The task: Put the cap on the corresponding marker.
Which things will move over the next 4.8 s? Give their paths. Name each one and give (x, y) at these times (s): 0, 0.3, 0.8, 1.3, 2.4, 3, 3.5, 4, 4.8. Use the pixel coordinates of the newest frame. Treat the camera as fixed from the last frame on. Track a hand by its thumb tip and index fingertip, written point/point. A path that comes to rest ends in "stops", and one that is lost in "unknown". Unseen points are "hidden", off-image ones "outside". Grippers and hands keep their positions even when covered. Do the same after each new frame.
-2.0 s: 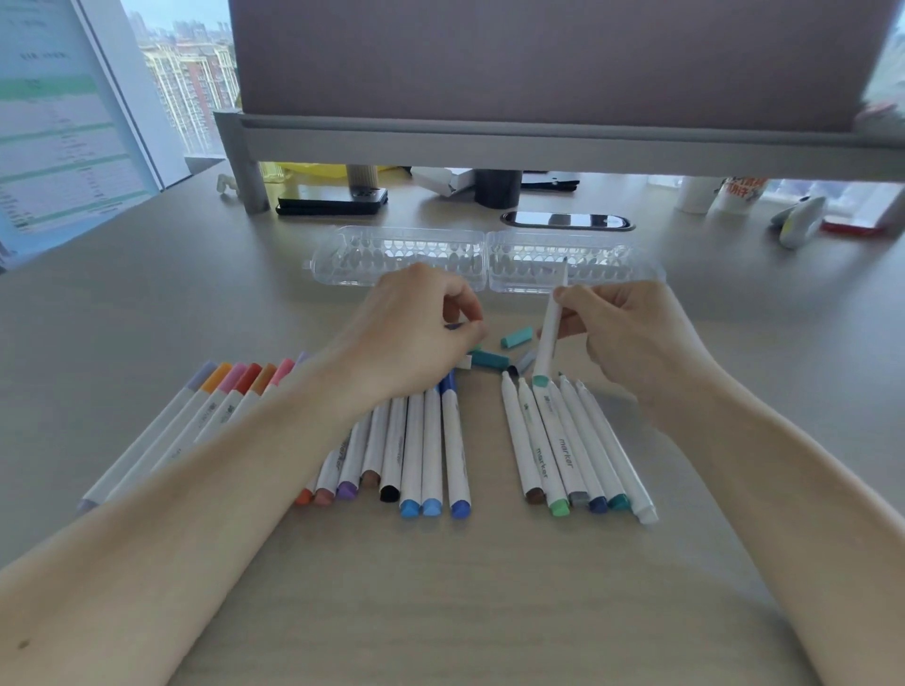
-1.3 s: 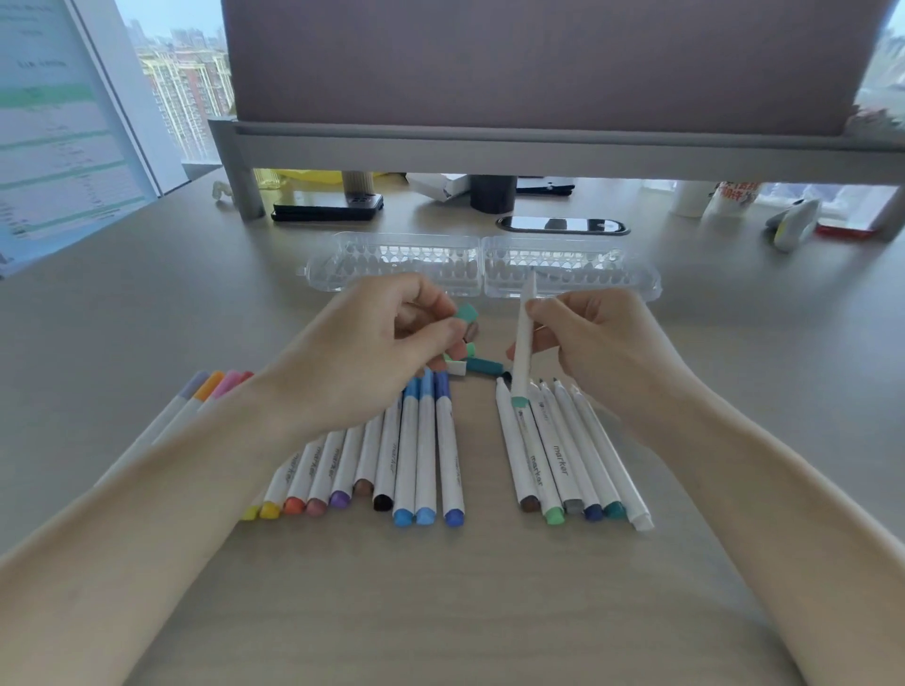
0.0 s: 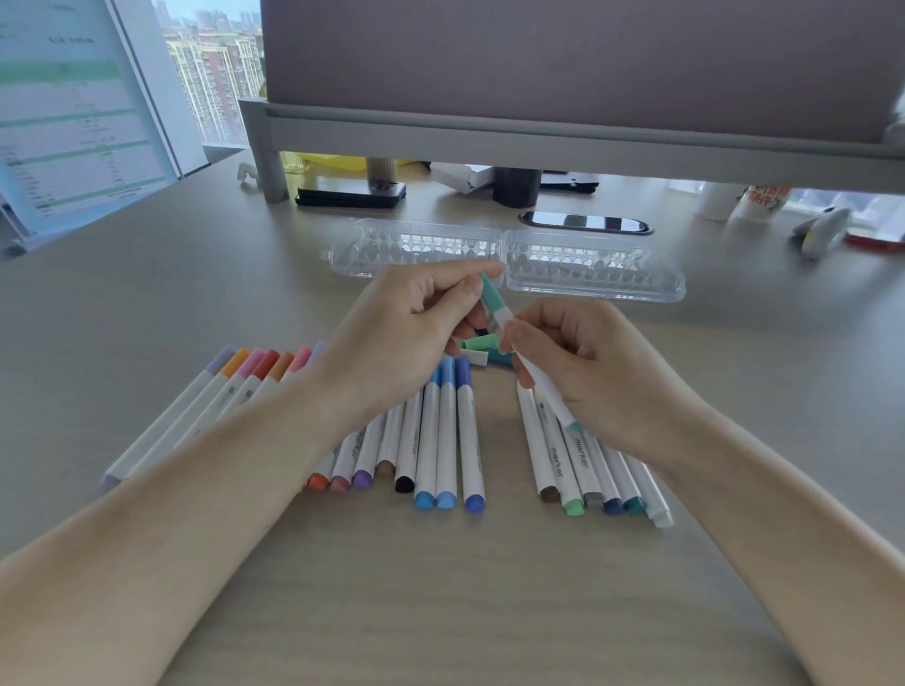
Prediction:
mint green marker: (539, 371) (537, 365) (498, 431) (502, 444) (485, 433) stops
mint green cap: (491, 294) (490, 284) (486, 359) (474, 368) stops
dark brown marker: (536, 441) (536, 441) (536, 441) (533, 455) (572, 322) (538, 342) (531, 362) (539, 361) (510, 439)
dark brown cap: hidden hidden (494, 318) (494, 318) hidden (460, 280) (471, 310) (488, 303) hidden
left hand: (470, 285)/(500, 263) (476, 281)/(508, 251) (504, 330)/(494, 339) (518, 377)/(495, 357) (516, 306)/(485, 312) (445, 272)/(463, 291) (465, 281)/(501, 301) (469, 284)/(505, 277) (513, 331)/(524, 331)
right hand: (509, 321)/(512, 369) (505, 314)/(502, 359) (517, 349)/(538, 382) (506, 402)/(541, 413) (576, 288)/(559, 328) (532, 320)/(525, 356) (508, 325)/(495, 366) (508, 320)/(507, 372) (503, 355)/(535, 411)

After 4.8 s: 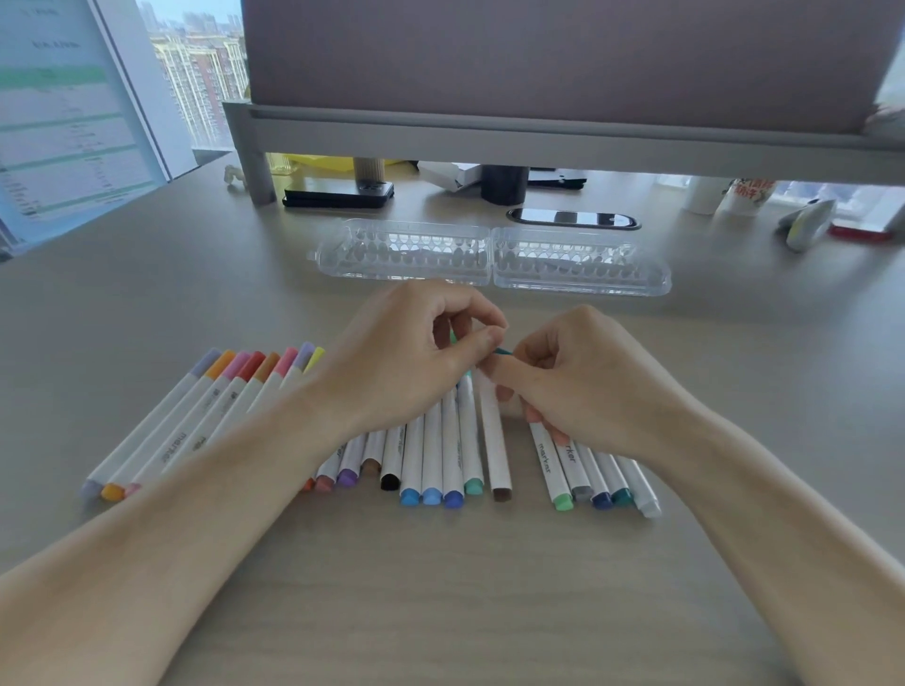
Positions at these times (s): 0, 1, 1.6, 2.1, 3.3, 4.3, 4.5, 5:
dark brown marker: (495, 434) (513, 441) (494, 438) stops
light green marker: (549, 461) (539, 454) (543, 367) (538, 358) (525, 362) (517, 435) stops
light green cap: (465, 336) (465, 336) (465, 336) (464, 335) (499, 287) (494, 354) (494, 366) (494, 366)
gray marker: (573, 470) (573, 470) (573, 470) (573, 470) (573, 470) (573, 470) (573, 470) (564, 435)
left hand: (497, 327)/(508, 327) (504, 374)/(500, 370) (429, 295)/(448, 302) (479, 328)/(477, 324) (496, 259)/(505, 262) (529, 352)/(507, 341) (504, 307)/(486, 313) (493, 308)/(487, 317)
right hand: (487, 351)/(520, 406) (507, 402)/(542, 413) (538, 318)/(542, 369) (529, 314)/(518, 347) (505, 321)/(503, 350) (533, 392)/(565, 407) (521, 401)/(559, 408) (524, 389)/(556, 408)

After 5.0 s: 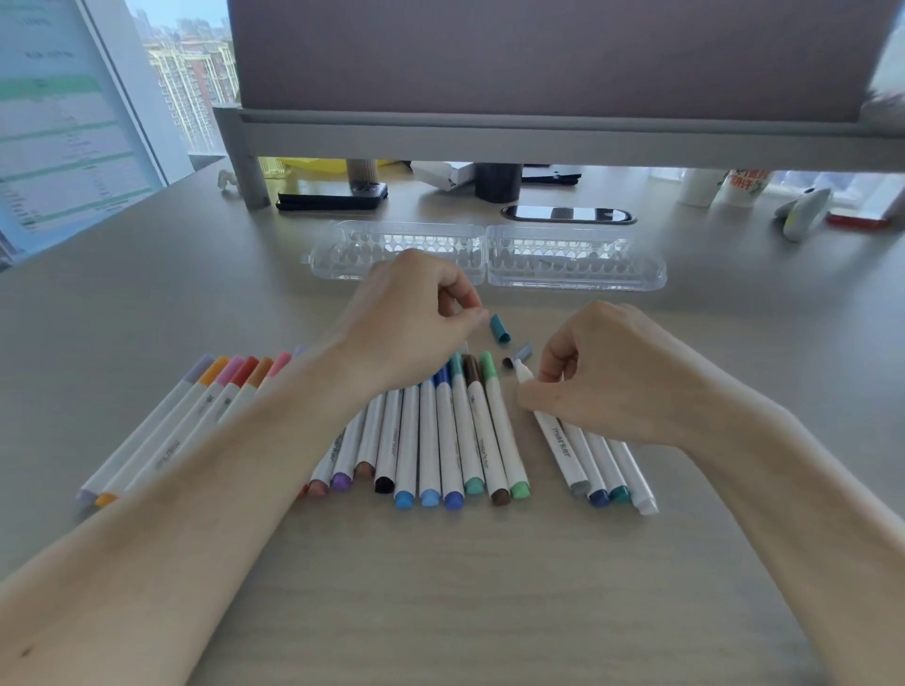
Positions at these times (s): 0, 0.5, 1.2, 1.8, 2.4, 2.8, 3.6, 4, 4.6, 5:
gray marker: (553, 434) (568, 323) (512, 370) (526, 358) (532, 400) (522, 435) stops
gray cap: (518, 356) (493, 319) (460, 269) (495, 286) (508, 332) (502, 368) stops
navy blue marker: (584, 464) (584, 464) (584, 464) (584, 464) (584, 464) (584, 464) (554, 370) (541, 355) (547, 363) (537, 370)
navy blue cap: (440, 320) (440, 320) (440, 320) (440, 320) (440, 320) (440, 320) (440, 320) (440, 324) (462, 278) (477, 280)
left hand: (486, 307)/(480, 317) (533, 344)/(526, 345) (448, 251)/(451, 250) (479, 274)/(487, 265) (470, 271)/(484, 274) (470, 284)/(480, 290) (440, 278)/(459, 282) (432, 311)/(454, 301) (459, 276)/(468, 261) (469, 269)/(479, 253)
right hand: (518, 388)/(550, 406) (569, 289)/(566, 331) (496, 343)/(500, 356) (501, 319)/(498, 342) (510, 350)/(544, 397) (549, 370)/(576, 395) (546, 313)/(558, 362) (553, 305)/(540, 342) (522, 315)/(513, 340) (510, 323)/(504, 344)

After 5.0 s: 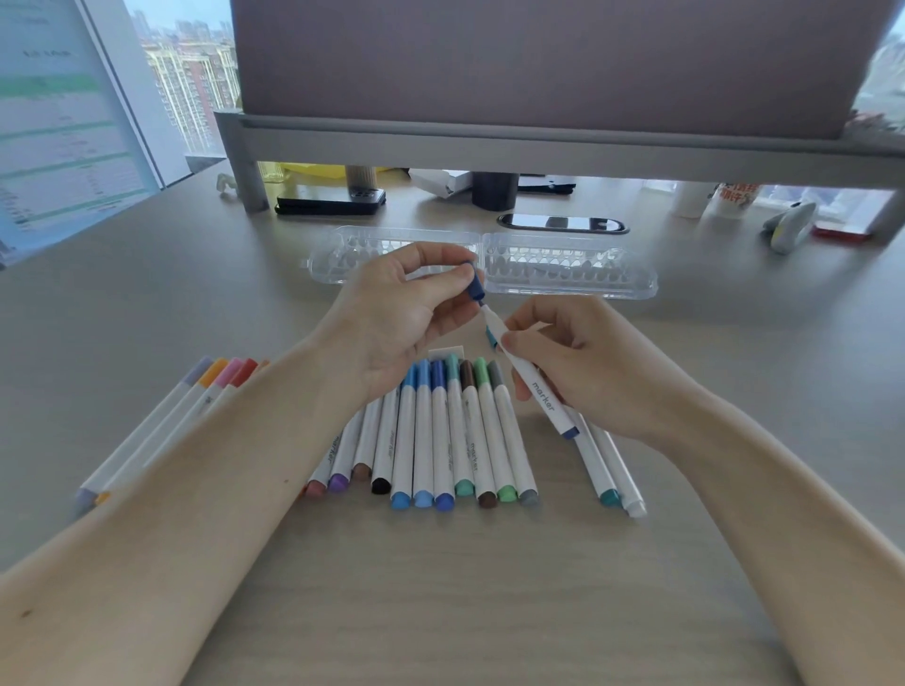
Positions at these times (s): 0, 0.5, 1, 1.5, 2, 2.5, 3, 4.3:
navy blue marker: (532, 375) (538, 367) (540, 385) (541, 437) (535, 444) stops
navy blue cap: (474, 287) (496, 296) (506, 318) (517, 375) (510, 367) (514, 374) stops
dark teal marker: (593, 464) (593, 464) (593, 464) (593, 464) (588, 436) (586, 351) (586, 354) (535, 366)
dark teal cap: (492, 338) (492, 338) (492, 338) (492, 338) (492, 338) (492, 338) (491, 292) (488, 300)
left hand: (466, 276)/(476, 261) (480, 294)/(493, 279) (458, 285)/(478, 268) (478, 306)/(488, 305) (535, 371)/(526, 355) (458, 304)/(465, 293) (496, 309)/(505, 296) (466, 301)/(479, 287)
right hand: (506, 329)/(500, 350) (508, 312)/(503, 346) (510, 332)/(526, 371) (549, 376)/(583, 401) (535, 377)/(570, 404) (565, 308)/(563, 346) (553, 309)/(550, 342) (505, 313)/(535, 378)

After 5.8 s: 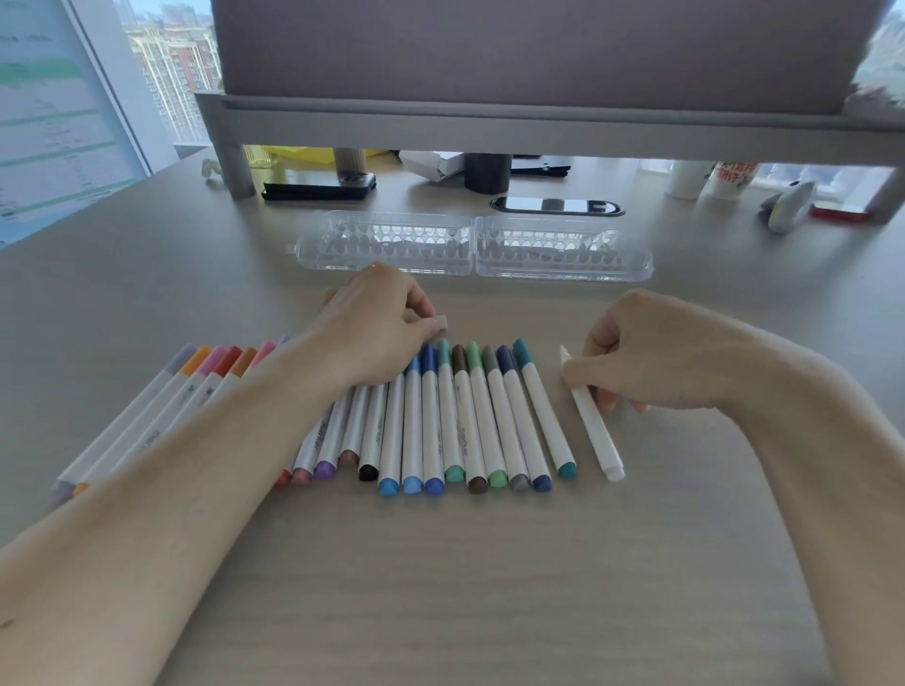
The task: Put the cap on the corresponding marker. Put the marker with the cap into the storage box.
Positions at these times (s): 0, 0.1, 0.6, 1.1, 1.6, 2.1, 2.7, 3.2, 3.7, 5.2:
white marker: (593, 416) (588, 392) (536, 286) (537, 304) (537, 306) (538, 303) (533, 299) (516, 291) (555, 404) (426, 434)
white cap: (438, 324) (440, 295) (460, 270) (475, 283) (480, 290) (487, 290) (487, 291) (475, 274) (547, 347) hidden
left hand: (445, 313)/(433, 326) (444, 285)/(434, 297) (441, 267)/(457, 266) (463, 276)/(481, 278) (462, 281)/(483, 287) (466, 283)/(485, 285) (465, 281)/(484, 284) (454, 271)/(477, 260) (468, 277)/(482, 270) (310, 246)/(335, 241)
right hand: (567, 376)/(597, 407) (566, 349)/(583, 384) (548, 290)/(532, 289) (524, 304)/(514, 301) (517, 310)/(518, 305) (515, 308)/(518, 310) (511, 309)/(516, 314) (515, 301)/(519, 307) (552, 370)/(559, 358) (454, 260)/(469, 272)

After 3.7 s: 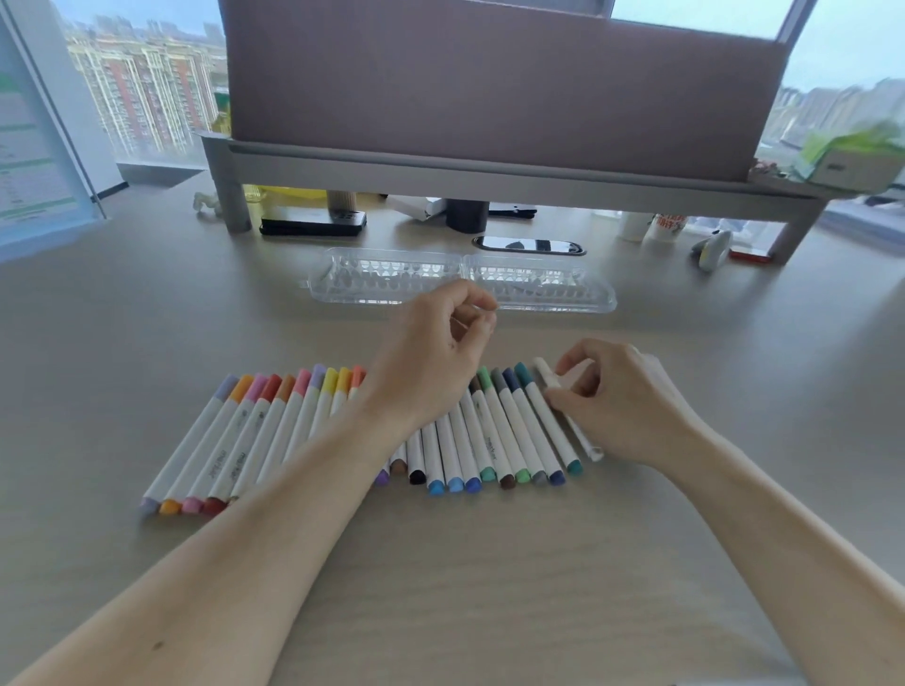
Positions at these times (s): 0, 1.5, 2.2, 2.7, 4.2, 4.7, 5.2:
white marker: (570, 413) (522, 430) stops
clear plastic storage box: (462, 280) (463, 280) (431, 304) (418, 331) (406, 338) stops
left hand: (488, 314)/(497, 308) (352, 288)/(361, 281) (277, 309)/(296, 329) (233, 332)/(260, 367) (211, 377)/(180, 402) (260, 397)/(237, 406) (246, 405)/(221, 409)
right hand: (550, 388)/(555, 378) (471, 299)/(473, 307) (476, 326)/(453, 313) (481, 359)/(450, 356) (359, 374)/(349, 384) (371, 357)/(357, 393) (404, 337)/(387, 396)

